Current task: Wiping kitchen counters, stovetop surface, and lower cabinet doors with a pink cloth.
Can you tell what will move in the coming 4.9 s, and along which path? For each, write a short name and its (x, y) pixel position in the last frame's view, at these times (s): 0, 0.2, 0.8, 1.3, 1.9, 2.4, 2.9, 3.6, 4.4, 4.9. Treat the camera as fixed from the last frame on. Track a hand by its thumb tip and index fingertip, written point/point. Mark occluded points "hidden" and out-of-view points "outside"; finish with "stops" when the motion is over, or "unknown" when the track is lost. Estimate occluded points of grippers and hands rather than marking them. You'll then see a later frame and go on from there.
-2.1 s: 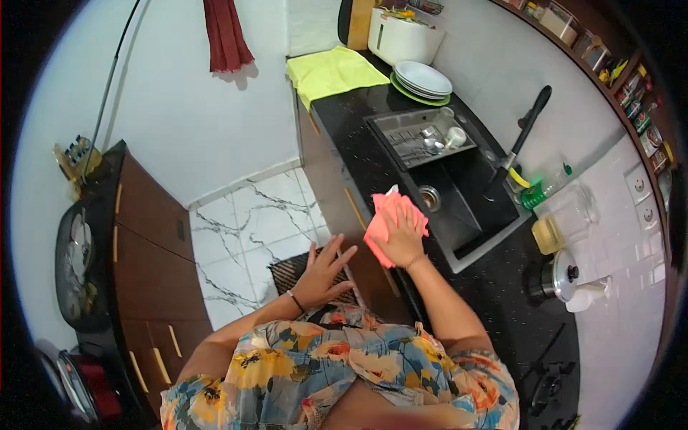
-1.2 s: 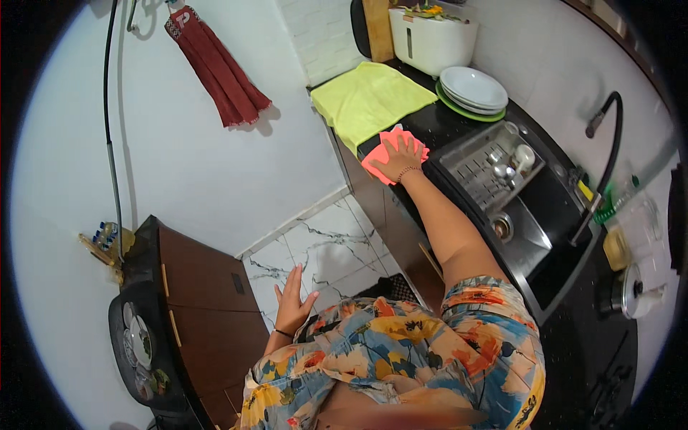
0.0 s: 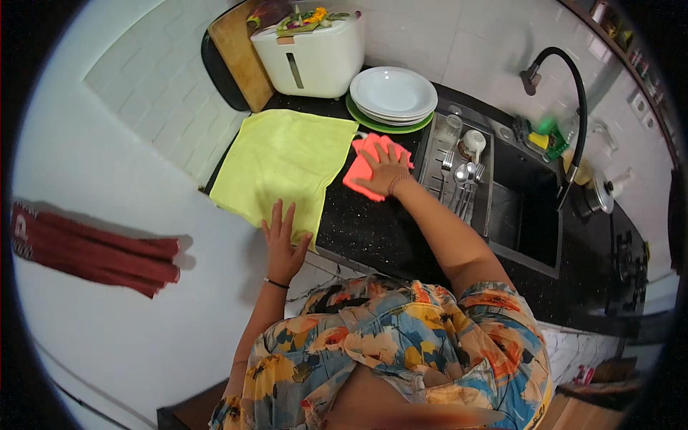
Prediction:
pink cleaning cloth: (377, 166) (381, 183) (392, 245) (548, 293) (553, 208) (553, 198) (575, 303) (438, 266) (557, 260) (590, 226)
left hand: (309, 235)/(292, 205) (330, 231)/(317, 199) (331, 237)/(318, 200) (325, 231)/(313, 195) (400, 256)/(387, 226) unknown

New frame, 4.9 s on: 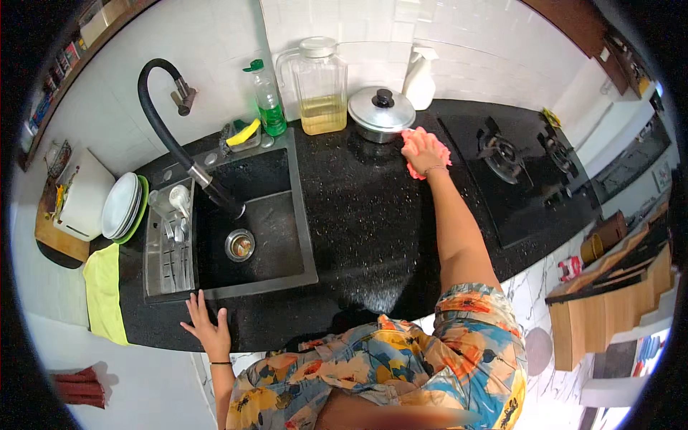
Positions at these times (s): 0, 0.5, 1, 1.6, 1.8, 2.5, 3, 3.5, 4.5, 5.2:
pink cleaning cloth: (425, 152) (431, 136) (380, 181) (335, 191) (393, 178) (439, 161) (406, 251) (353, 293) (497, 258) (525, 233)
left hand: (223, 310)/(199, 292) (222, 316)/(198, 299) (226, 312)/(204, 298) (222, 315)/(202, 299) (222, 316)/(202, 300) (217, 310)/(199, 295) (228, 309)/(215, 291) (245, 310)/(238, 292) (341, 298)/(330, 271) (331, 310)/(318, 285)
right hand: (404, 154)/(405, 141) (412, 131)/(421, 120) (360, 198)/(360, 172) (327, 212)/(315, 186) (380, 193)/(374, 167) (418, 163)/(426, 146) (385, 272)/(389, 240) (325, 298)/(327, 284) (476, 262)/(488, 244) (510, 235)/(519, 218)

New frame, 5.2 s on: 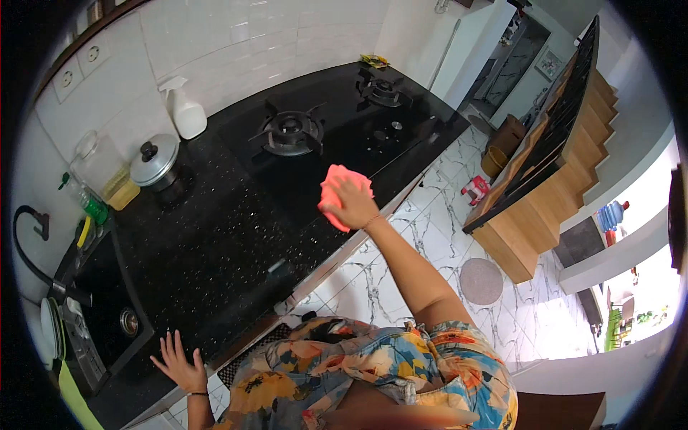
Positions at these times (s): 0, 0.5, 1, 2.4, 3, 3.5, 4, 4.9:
pink cleaning cloth: (345, 195) (396, 159) (416, 145) (409, 102) (420, 110) (408, 159) (378, 187) (410, 172)
left hand: (194, 351)/(173, 334) (188, 356)/(165, 342) (271, 256)/(235, 243) (276, 251)/(249, 245) (274, 249)/(251, 242) (280, 240)/(260, 229) unknown
right hand: (327, 206)/(330, 183) (384, 160)/(383, 151) (412, 150)/(407, 144) (404, 97)/(398, 95) (413, 107)/(408, 102) (406, 176)/(405, 159) (365, 206)/(369, 199) (410, 194)/(399, 170)

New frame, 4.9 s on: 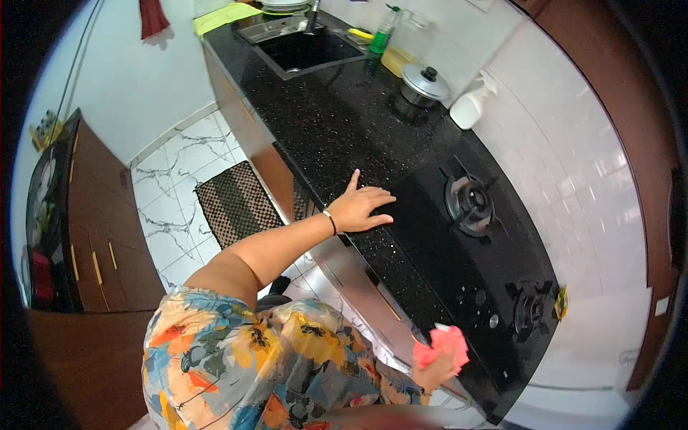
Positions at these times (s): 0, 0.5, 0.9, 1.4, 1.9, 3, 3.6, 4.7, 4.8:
pink cleaning cloth: (443, 352) (362, 216) (308, 131) (266, 88) (238, 66) (230, 50) (229, 57) (237, 42) (229, 42)
left hand: (389, 220)/(392, 199) (254, 225)/(253, 207) (180, 258)/(177, 250) (177, 209)/(176, 199) (173, 188)/(171, 184) (179, 58)/(184, 46) (240, 28)/(246, 16) (227, 33)/(238, 24) (227, 32)/(237, 23)
right hand: (417, 354)/(445, 339) (347, 239)/(339, 208) (296, 153)/(288, 120) (256, 105)/(251, 82) (230, 78)/(223, 63) (222, 65)/(219, 48) (215, 67)/(214, 55) (232, 40)/(245, 36) (221, 43)/(233, 37)

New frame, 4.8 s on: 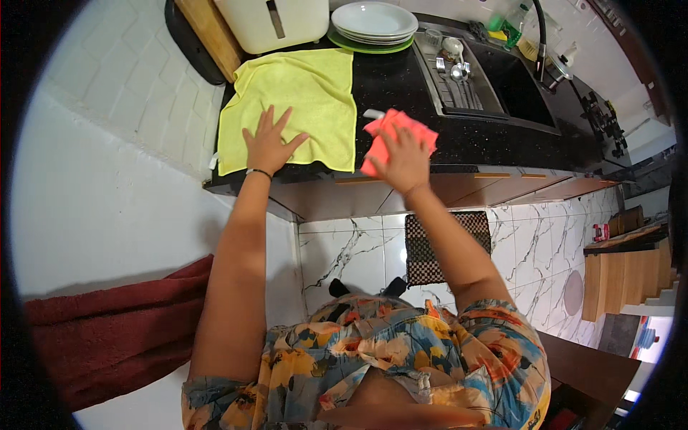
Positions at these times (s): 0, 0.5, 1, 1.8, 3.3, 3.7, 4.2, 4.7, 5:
pink cleaning cloth: (399, 141) (471, 153) (491, 154) (513, 130) (277, 173) (347, 169) (442, 162) (379, 172) (363, 174)
yellow-green towel: (289, 111) (319, 116) stops
left hand: (304, 138)/(289, 111) (251, 166)/(250, 158) (285, 188)/(250, 170) (250, 155)/(241, 143) unknown
right hand: (368, 156)/(379, 131) (448, 169)/(461, 147) (486, 161)/(494, 150) (522, 128)/(533, 115) (274, 179)/(254, 185) (357, 167)/(336, 169) (435, 162)/(443, 153) (368, 182)/(363, 177) (354, 187)/(344, 183)

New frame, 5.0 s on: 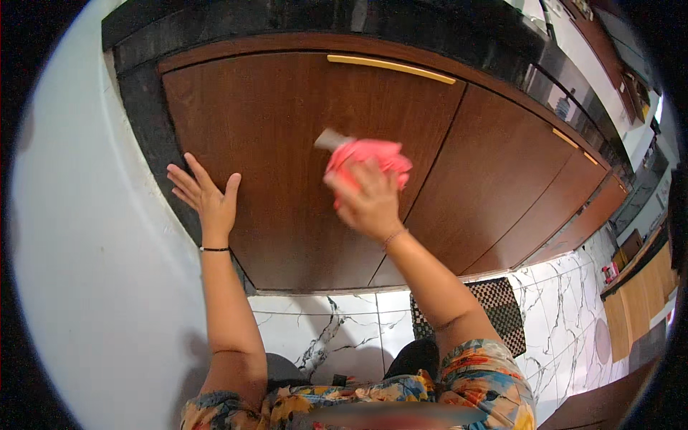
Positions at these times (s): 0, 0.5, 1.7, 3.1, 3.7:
pink cleaning cloth: (368, 169) (346, 222) (347, 135) (150, 48) (159, 43)
right hand: (347, 203)/(333, 180) (353, 232)/(348, 220) (397, 198)/(434, 174) (389, 196)/(423, 175) unknown

